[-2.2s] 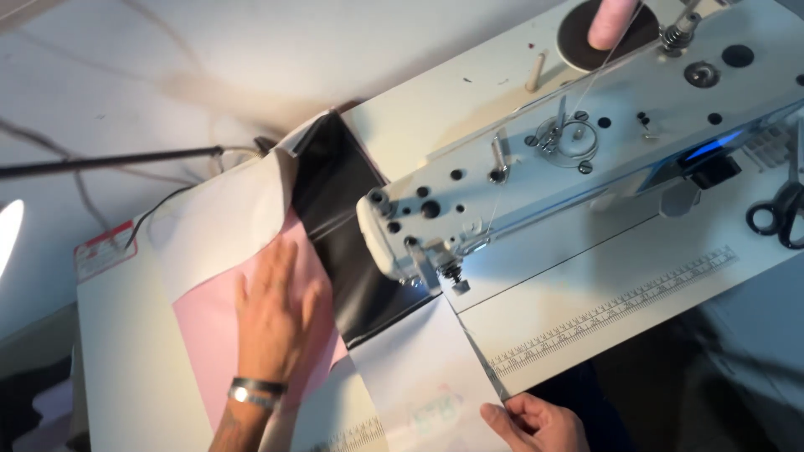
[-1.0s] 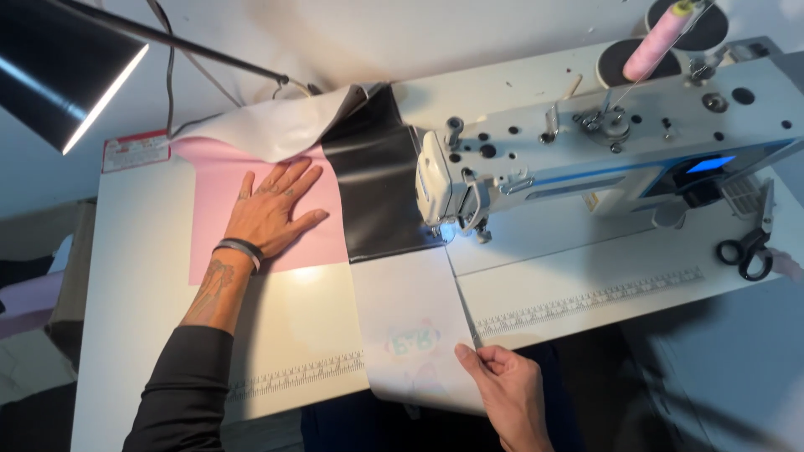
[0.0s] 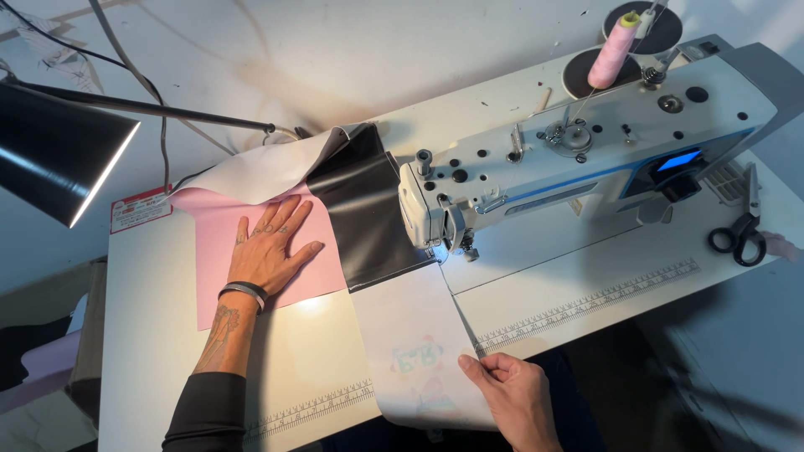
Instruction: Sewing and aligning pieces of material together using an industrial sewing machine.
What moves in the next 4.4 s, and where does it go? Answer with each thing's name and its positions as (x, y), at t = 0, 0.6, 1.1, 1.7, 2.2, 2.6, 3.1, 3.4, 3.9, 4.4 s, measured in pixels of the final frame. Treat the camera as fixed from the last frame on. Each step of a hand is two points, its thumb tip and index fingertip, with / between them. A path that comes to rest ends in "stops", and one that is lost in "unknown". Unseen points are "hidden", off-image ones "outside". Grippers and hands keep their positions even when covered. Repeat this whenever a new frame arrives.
pink, black and white sewn fabric piece: (356, 255) (357, 255) (358, 258) (353, 258) (347, 271) (347, 320) (349, 347) (356, 345) (350, 346) (351, 338)
left hand: (321, 248)/(307, 203) (323, 247)/(308, 202) (324, 252)/(308, 208) (323, 248)/(306, 206) (332, 294)/(300, 256) (347, 372)/(297, 328) (398, 325)/(412, 280) (365, 291)/(396, 264) (374, 271)/(382, 265) (344, 287)/(364, 255)
right hand: (463, 361)/(470, 377) (468, 361)/(473, 372) (469, 361)/(477, 372) (473, 373)/(479, 376) (517, 329)/(513, 332) (540, 294)/(532, 292) (548, 269)/(540, 276) (481, 285)/(488, 281) (437, 297)/(426, 308) (440, 302)/(452, 312)

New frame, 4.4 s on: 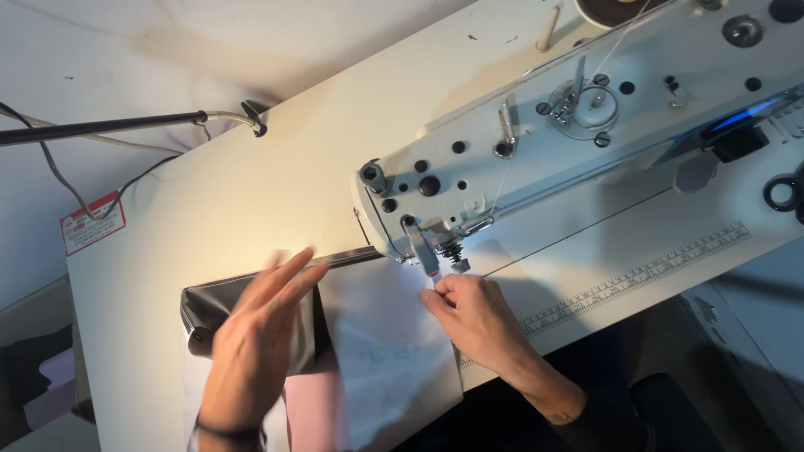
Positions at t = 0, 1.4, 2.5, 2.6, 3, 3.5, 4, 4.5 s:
pink, black and white sewn fabric piece: (323, 352) (293, 359) (297, 362) (298, 363) (297, 363) (297, 360) (290, 353) (288, 346)
left hand: (299, 306)/(317, 265) (395, 283)/(404, 263) (388, 281)/(398, 258) (390, 279)/(398, 261) (393, 279)/(395, 267) (378, 296)/(375, 257) (373, 297)/(374, 255) (371, 294)/(376, 253)
right hand: (422, 295)/(438, 301) (408, 306)/(420, 258) (434, 270)/(415, 251) (435, 267)/(415, 250) (443, 260)/(415, 248) (438, 261)/(411, 244) (442, 262)/(416, 240) (435, 270)/(415, 247)

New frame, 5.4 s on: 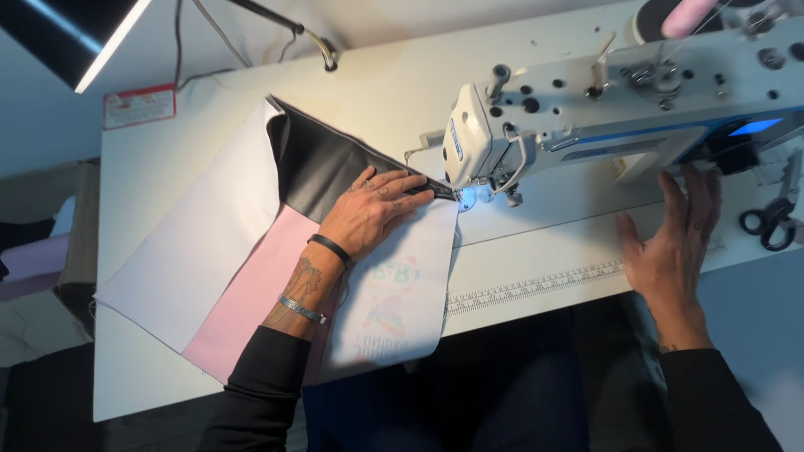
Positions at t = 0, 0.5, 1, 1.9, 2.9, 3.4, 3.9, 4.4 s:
right hand: (622, 219)/(662, 182) (631, 222)/(680, 179) (634, 223)/(679, 184) (654, 225)/(683, 190) (664, 227)/(668, 211) (662, 226)/(672, 208) (655, 226)/(691, 192) (652, 228)/(690, 193)

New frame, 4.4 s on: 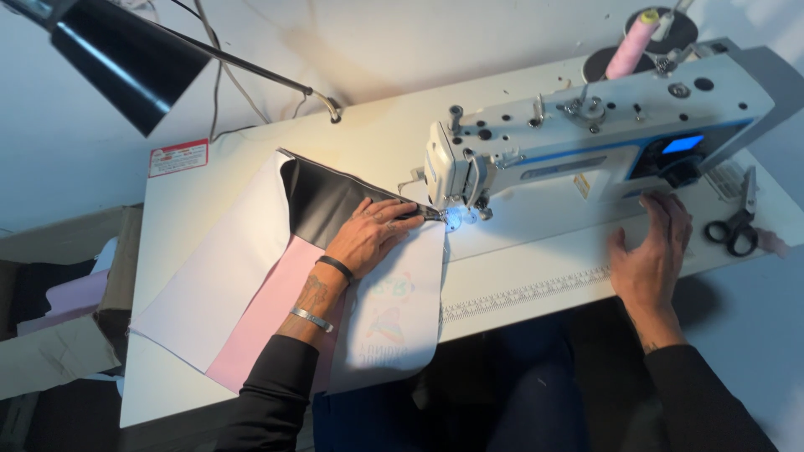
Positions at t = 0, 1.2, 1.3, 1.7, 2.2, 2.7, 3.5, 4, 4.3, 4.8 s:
pink, black and white sewn fabric piece: (312, 257) (312, 257) (311, 260) (315, 252) (329, 268) (396, 324) (403, 315) (431, 307) (422, 312) (405, 305)
left hand: (402, 236)/(420, 221) (404, 235)/(421, 220) (403, 234)/(420, 220) (406, 233)/(423, 217) (406, 231)/(414, 206) (424, 326)/(409, 219) (385, 230)/(391, 228) (416, 300)/(408, 222) (395, 269)/(409, 230) (374, 233)/(387, 220)
right hand: (619, 234)/(644, 200) (619, 232)/(646, 198) (619, 233)/(646, 200) (540, 326)/(539, 321) (433, 379)/(424, 379) (594, 304)/(582, 316) (509, 355)/(488, 366) (576, 273)/(531, 271) (546, 331)/(524, 340) (554, 346)/(534, 351)

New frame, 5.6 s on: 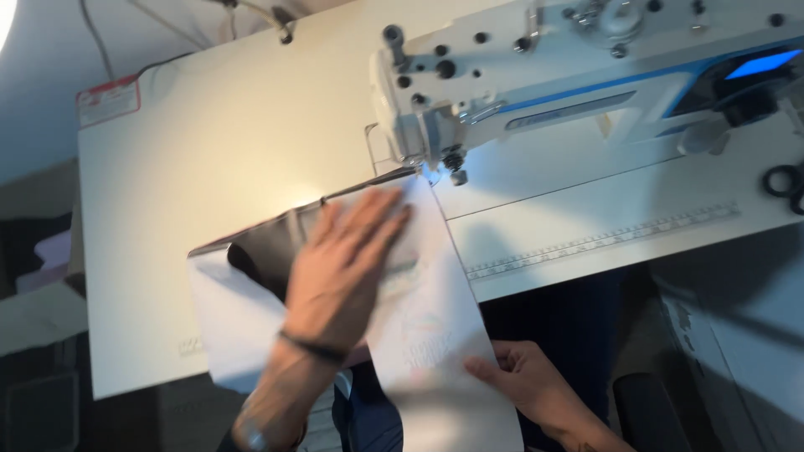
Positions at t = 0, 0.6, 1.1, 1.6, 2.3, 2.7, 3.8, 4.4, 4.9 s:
pink, black and white sewn fabric piece: (358, 289) (334, 284) (341, 300) (338, 299) (335, 298) (334, 289) (328, 295) (337, 306) (332, 302)
left hand: (375, 250)/(407, 206) (426, 241)/(428, 200) (414, 232)/(419, 198) (416, 231)/(418, 204) (412, 232)/(422, 207) (411, 228)/(419, 203) (417, 224)/(425, 194) (412, 228)/(428, 199) (404, 222)/(422, 195)
right hand: (470, 363)/(460, 369) (471, 333)/(469, 335) (506, 347)/(495, 345) (492, 351)/(483, 343) (476, 360)/(468, 353) (487, 354)/(476, 335) (474, 388)/(472, 390) (480, 400)/(477, 401) (485, 397)/(479, 381)

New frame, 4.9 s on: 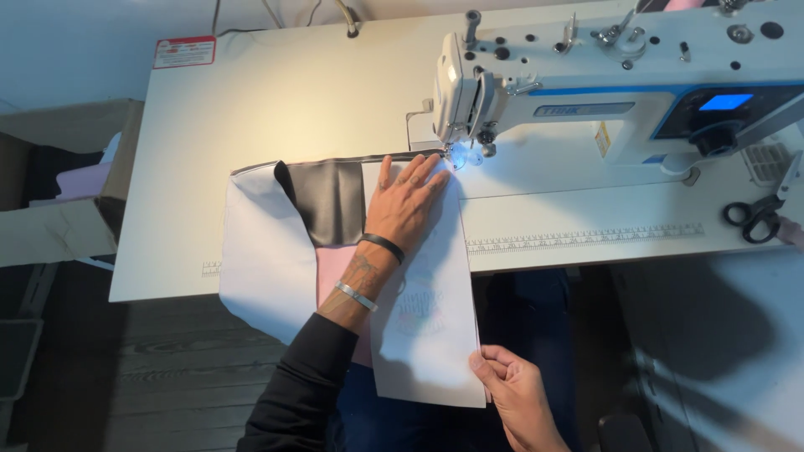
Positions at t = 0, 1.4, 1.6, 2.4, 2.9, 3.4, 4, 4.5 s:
pink, black and white sewn fabric piece: (352, 251) (352, 255) (350, 254) (349, 251) (349, 247) (355, 238) (358, 235) (344, 230)
left hand: (426, 192)/(445, 173) (422, 199)/(438, 175) (424, 197)/(439, 174) (421, 192)/(438, 166) (419, 184)/(437, 159) (423, 156)/(434, 142) (428, 142)/(429, 133) (429, 138)/(429, 132)
right hand: (474, 355)/(468, 345) (479, 324)/(465, 328) (477, 324)/(465, 327) (477, 315)/(464, 319) (478, 309)/(464, 312) (483, 294)/(470, 302) (472, 290)/(455, 299) (462, 289)/(449, 297)

